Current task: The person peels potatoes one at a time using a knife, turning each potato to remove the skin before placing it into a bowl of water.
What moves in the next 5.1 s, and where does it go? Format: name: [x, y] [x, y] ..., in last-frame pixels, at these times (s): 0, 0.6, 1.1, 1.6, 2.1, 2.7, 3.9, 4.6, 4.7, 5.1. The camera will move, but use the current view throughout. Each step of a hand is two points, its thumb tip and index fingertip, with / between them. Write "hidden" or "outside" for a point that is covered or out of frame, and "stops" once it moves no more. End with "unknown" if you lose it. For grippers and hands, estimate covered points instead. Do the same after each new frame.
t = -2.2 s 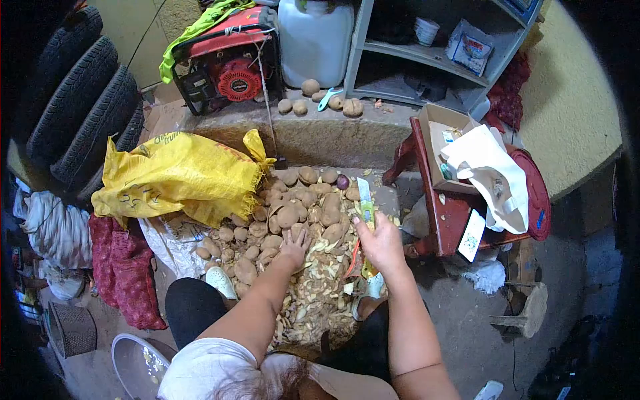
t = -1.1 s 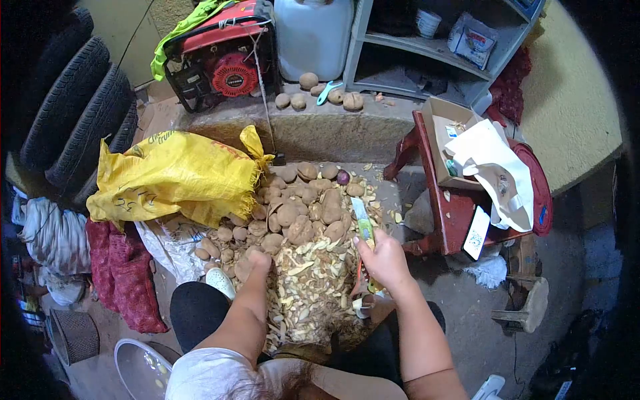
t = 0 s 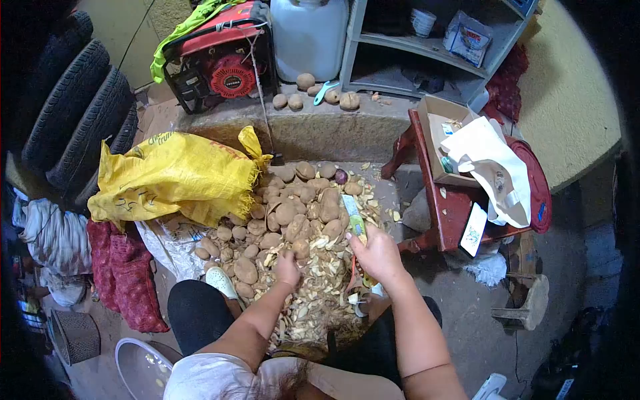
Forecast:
green-handled knife bunched with orange and yellow peelers: [358, 230] [366, 215] [347, 214] [298, 219] [278, 230] [285, 229] [276, 233] [335, 205] [327, 209] [329, 205]
potato: hidden [294, 232] [265, 245] [263, 221] [253, 222] [258, 229] [253, 224] [257, 226] [263, 231] [268, 227]
left hand: [296, 264]/[298, 251] [298, 237]/[288, 220] [282, 260]/[268, 233] [281, 235]/[268, 212] [265, 236]/[250, 223] [270, 247]/[253, 227] [266, 242]/[267, 228] [241, 206]/[260, 211] [249, 211]/[264, 213] [258, 215]/[269, 214]
right hand: [351, 236]/[366, 239] [358, 218]/[367, 219] [335, 213]/[337, 215] [295, 228]/[301, 220] [290, 241]/[289, 238] [292, 242]/[293, 237] [287, 242]/[285, 236] [331, 192]/[327, 196] [329, 191]/[322, 197] [315, 193]/[319, 202]

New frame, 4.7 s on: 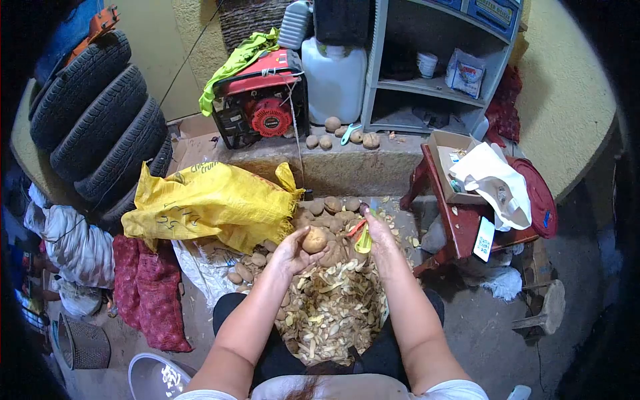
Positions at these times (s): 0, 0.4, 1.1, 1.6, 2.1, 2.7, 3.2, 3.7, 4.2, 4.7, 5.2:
green-handled knife bunched with orange and yellow peelers: [364, 224] [365, 220] [374, 212] [370, 212] [367, 210] [370, 218] [372, 215] [402, 207] [409, 206] [368, 213] [385, 210]
potato: [314, 240] [318, 237] [324, 244] [319, 243] [331, 253] [339, 258] [332, 263] [328, 253] [329, 251] [333, 254] [338, 261]
left hand: [304, 223]/[314, 227] [311, 226]/[318, 227] [321, 232]/[328, 235] [310, 225]/[321, 226] [320, 233]/[333, 239] [331, 240]/[338, 244] [329, 241]/[336, 246] [322, 236]/[335, 240] [318, 237]/[333, 237] [322, 234]/[336, 237] [332, 244]/[341, 249]
right hand: [365, 209]/[359, 214] [355, 210]/[357, 219] [366, 206]/[370, 210] [360, 205]/[365, 210] [358, 205]/[364, 210] [362, 212]/[365, 217] [365, 211]/[369, 216] [396, 201]/[399, 208] [404, 194]/[407, 202] [360, 209]/[365, 212] [376, 206]/[381, 211]

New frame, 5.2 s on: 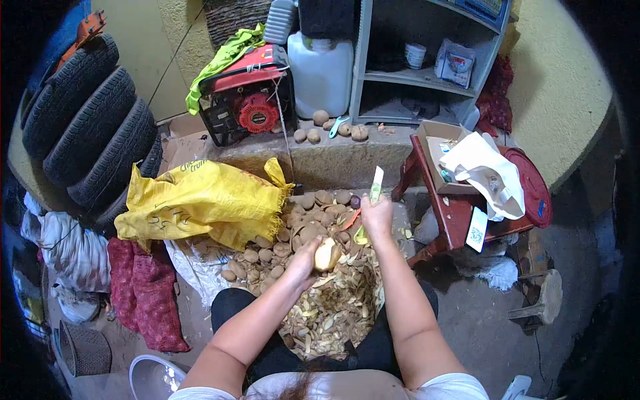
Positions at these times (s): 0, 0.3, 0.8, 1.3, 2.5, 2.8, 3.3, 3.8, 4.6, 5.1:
green-handled knife bunched with orange and yellow peelers: [372, 202] [379, 200] [369, 202] [366, 205] [395, 197] [367, 203] [389, 198] [364, 206] [362, 206] [376, 202]
right hand: [363, 198]/[369, 203] [375, 194]/[380, 200] [361, 196]/[367, 203] [359, 200]/[364, 208] [391, 190]/[396, 198] [360, 197]/[362, 205] [383, 192]/[386, 200] [356, 202]/[361, 210] [355, 202]/[362, 210] [370, 193]/[371, 202]

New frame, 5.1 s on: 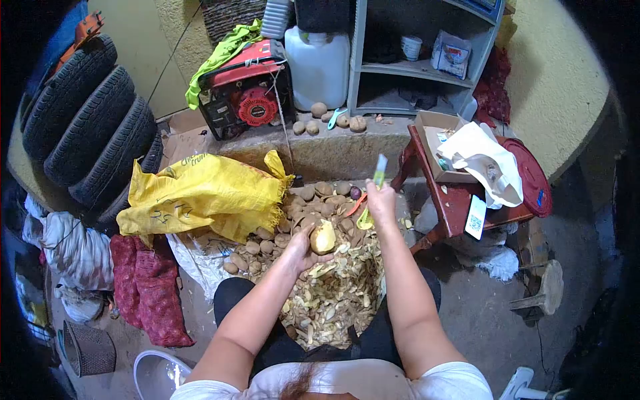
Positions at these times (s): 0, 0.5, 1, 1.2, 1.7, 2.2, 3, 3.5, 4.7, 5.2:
green-handled knife bunched with orange and yellow peelers: [374, 189] [366, 189] [353, 195] [365, 190] [357, 193] [375, 193] [371, 185] [388, 181] [362, 191] [385, 188]
left hand: [314, 224]/[327, 227] [312, 221]/[327, 222] [316, 222]/[327, 231] [321, 222]/[329, 232] [317, 223]/[331, 234] [325, 229]/[333, 239] [313, 221]/[325, 226] [305, 222]/[315, 225] [305, 219]/[321, 225] [316, 223]/[328, 232]
right hand: [368, 180]/[369, 189] [358, 181]/[363, 189] [345, 191]/[353, 200] [358, 186]/[364, 194] [349, 191]/[356, 198] [369, 188]/[375, 195] [363, 177]/[367, 187] [383, 171]/[384, 181] [355, 184]/[356, 193] [380, 180]/[380, 189]

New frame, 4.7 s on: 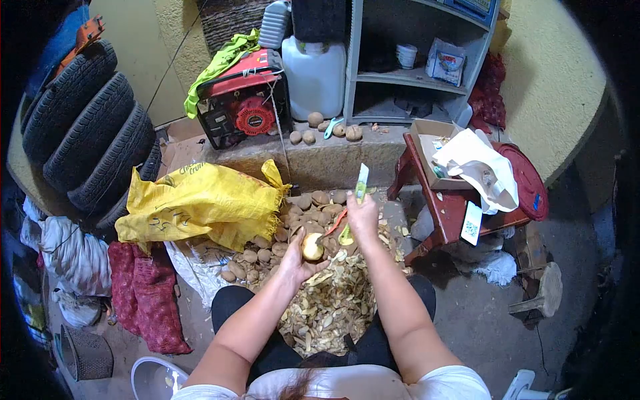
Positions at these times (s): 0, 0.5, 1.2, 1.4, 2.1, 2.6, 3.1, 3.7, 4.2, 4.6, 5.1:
green-handled knife bunched with orange and yellow peelers: [357, 200] [380, 196] [357, 201] [355, 198] [360, 202] [360, 202] [364, 202] [361, 199] [356, 202] [363, 200] [372, 201]
potato: [313, 246] [318, 252] [324, 247] [321, 248] [324, 255] [324, 256] [327, 253] [322, 247] [326, 247] [327, 246] [336, 251]
left hand: [301, 227]/[317, 234] [313, 232]/[325, 240] [310, 229]/[325, 230] [310, 231]/[327, 235] [320, 234]/[328, 247] [319, 235]/[324, 238] [321, 233]/[325, 237] [313, 232]/[328, 236] [313, 232]/[323, 236] [318, 232]/[323, 230] [330, 263]/[333, 239]
right hand: [350, 193]/[352, 202] [375, 189]/[375, 198] [351, 194]/[353, 203] [348, 192]/[352, 202] [354, 197]/[359, 204] [353, 197]/[357, 206] [359, 196]/[362, 206] [354, 192]/[358, 201] [349, 197]/[355, 205] [358, 193]/[361, 203] [367, 193]/[369, 205]

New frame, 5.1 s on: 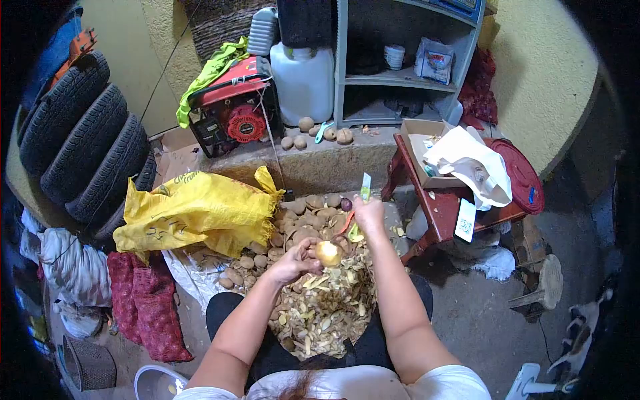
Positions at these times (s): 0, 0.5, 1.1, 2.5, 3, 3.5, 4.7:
potato: [327, 253] [322, 254] [324, 254] [324, 250] [319, 252] [318, 248] [310, 244]
left hand: [322, 266]/[324, 242] [333, 270]/[328, 244] [335, 266]/[320, 240] [311, 246]/[327, 240] [320, 258]/[322, 238] [306, 241]/[321, 238] [321, 256]/[317, 231]

